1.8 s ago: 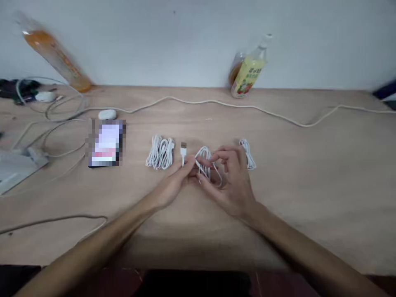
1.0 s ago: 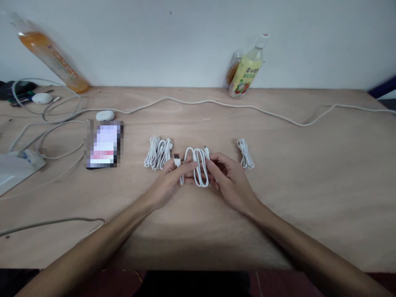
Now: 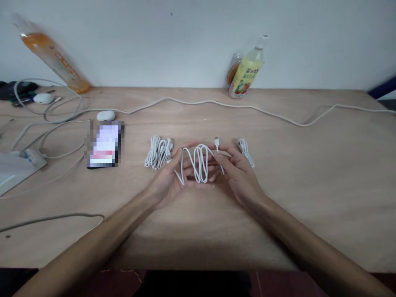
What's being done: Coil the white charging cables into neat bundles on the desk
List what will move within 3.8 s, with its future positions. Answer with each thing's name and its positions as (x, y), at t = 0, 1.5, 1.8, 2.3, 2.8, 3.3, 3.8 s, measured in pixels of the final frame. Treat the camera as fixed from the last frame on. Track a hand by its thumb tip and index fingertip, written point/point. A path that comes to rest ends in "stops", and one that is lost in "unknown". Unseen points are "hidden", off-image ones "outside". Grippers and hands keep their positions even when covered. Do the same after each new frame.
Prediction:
left hand: (186, 146)/(199, 144) (202, 154)/(205, 143) (196, 151)/(203, 145) (194, 151)/(201, 145) (187, 149)/(203, 141) (184, 146)/(196, 136) (186, 148)/(202, 140)
right hand: (211, 152)/(207, 150) (215, 145)/(203, 151) (217, 144)/(205, 151) (219, 142)/(209, 147) (226, 139)/(212, 150) (217, 149)/(211, 151) (211, 152)/(207, 155)

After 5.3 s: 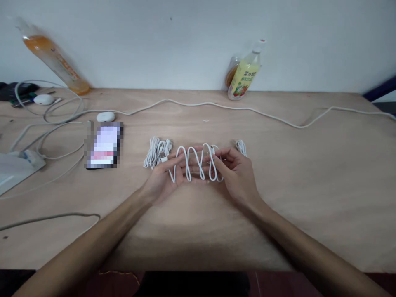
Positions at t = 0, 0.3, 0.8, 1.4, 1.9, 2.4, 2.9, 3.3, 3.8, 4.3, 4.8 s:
white USB charging cable: (197, 162) (196, 161) (195, 162) (196, 163) (197, 165) (198, 167) (198, 166) (197, 166) (200, 168) stops
left hand: (188, 152)/(206, 144) (185, 151)/(203, 144) (185, 151)/(200, 141) (188, 154)/(206, 151) (190, 153)/(207, 149) (191, 153)/(207, 153) (189, 152)/(208, 150) (191, 155)/(207, 149) (185, 150)/(203, 144) (189, 154)/(198, 160) (182, 155)/(182, 166)
right hand: (207, 154)/(211, 159) (213, 150)/(214, 155) (207, 156)/(209, 163) (204, 160)/(205, 165) (204, 160)/(206, 167) (202, 161)/(205, 168) (202, 161)/(204, 168) (200, 166)/(204, 171) stops

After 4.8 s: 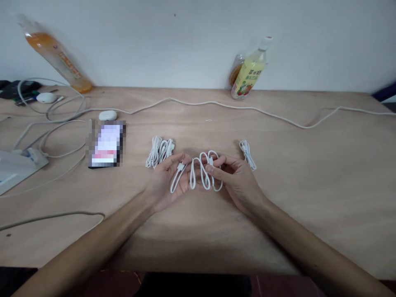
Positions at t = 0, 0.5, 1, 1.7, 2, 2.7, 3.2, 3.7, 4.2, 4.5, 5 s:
white USB charging cable: (201, 170) (203, 174) (206, 176) (205, 170) (207, 168) (208, 169) (209, 172) (207, 173) (208, 174) stops
left hand: (185, 154)/(185, 166) (190, 168)/(201, 163) (204, 175)/(212, 159) (204, 163)/(208, 153) (203, 160)/(208, 166) (204, 161)/(203, 165) (211, 174)/(205, 169) (213, 173)/(203, 173) (210, 170)/(201, 171) stops
right hand: (204, 167)/(211, 170) (204, 166)/(212, 169) (206, 165)/(214, 166) (207, 162)/(215, 166) (208, 158)/(216, 162) (208, 158)/(215, 163) (204, 164)/(211, 167) (204, 166)/(210, 169) (205, 165)/(211, 170) (203, 166)/(210, 171) (202, 167)/(208, 171)

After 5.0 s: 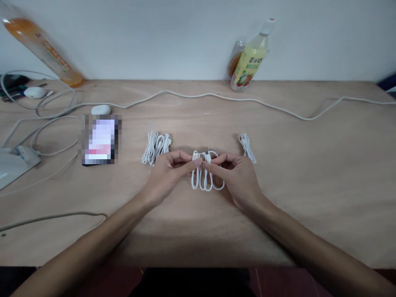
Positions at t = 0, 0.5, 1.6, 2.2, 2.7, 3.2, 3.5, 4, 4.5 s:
left hand: (209, 164)/(199, 167) (209, 164)/(200, 168) (206, 164)/(200, 166) (205, 163)/(199, 167) (207, 165)/(200, 167) (207, 164)/(198, 167) (201, 156)/(198, 158) (198, 153)/(202, 161) (182, 142)/(203, 141)
right hand: (199, 162)/(206, 166) (199, 163)/(207, 167) (197, 164)/(207, 169) (196, 164)/(206, 169) (196, 164)/(207, 169) (197, 164)/(208, 168) (209, 149)/(216, 158) (221, 140)/(216, 152) (205, 152)/(202, 146)

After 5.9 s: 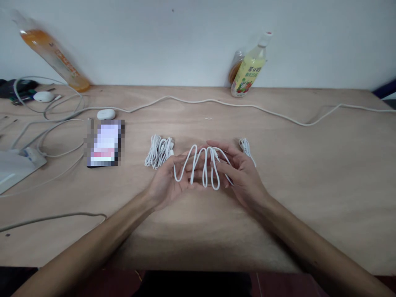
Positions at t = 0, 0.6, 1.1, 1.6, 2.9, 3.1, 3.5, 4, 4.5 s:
white USB charging cable: (204, 167) (204, 170) (203, 167) (202, 161) (198, 157) (199, 157) (199, 156) (200, 159) (200, 160)
left hand: (192, 157)/(209, 148) (187, 169)/(216, 148) (182, 164)/(211, 147) (177, 160)/(203, 141) (196, 154)/(200, 134) (196, 153)/(198, 133) (196, 153)/(197, 133) (196, 154)/(199, 137) (202, 162)/(200, 136)
right hand: (208, 161)/(206, 146) (216, 152)/(210, 161) (219, 145)/(216, 160) (226, 141)/(219, 154) (216, 147)/(210, 146) (217, 144)/(210, 141) (220, 142)/(214, 140) (213, 148)/(210, 151) (210, 153)/(209, 152)

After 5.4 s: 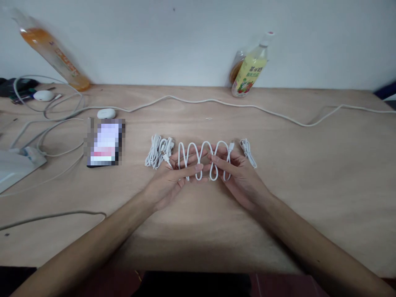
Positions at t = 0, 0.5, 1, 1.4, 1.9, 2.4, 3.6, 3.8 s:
left hand: (205, 166)/(200, 139) (206, 167)/(201, 140) (206, 166)/(202, 141) (204, 165)/(201, 141) (206, 165)/(203, 141) (205, 164)/(203, 142) (197, 155)/(203, 147) (196, 154)/(203, 146)
right hand: (210, 156)/(210, 154) (210, 156)/(209, 155) (211, 156)/(209, 154) (214, 152)/(210, 152) (213, 151)/(209, 153) (215, 149)/(209, 153) (217, 148)/(212, 150) (219, 147)/(212, 150)

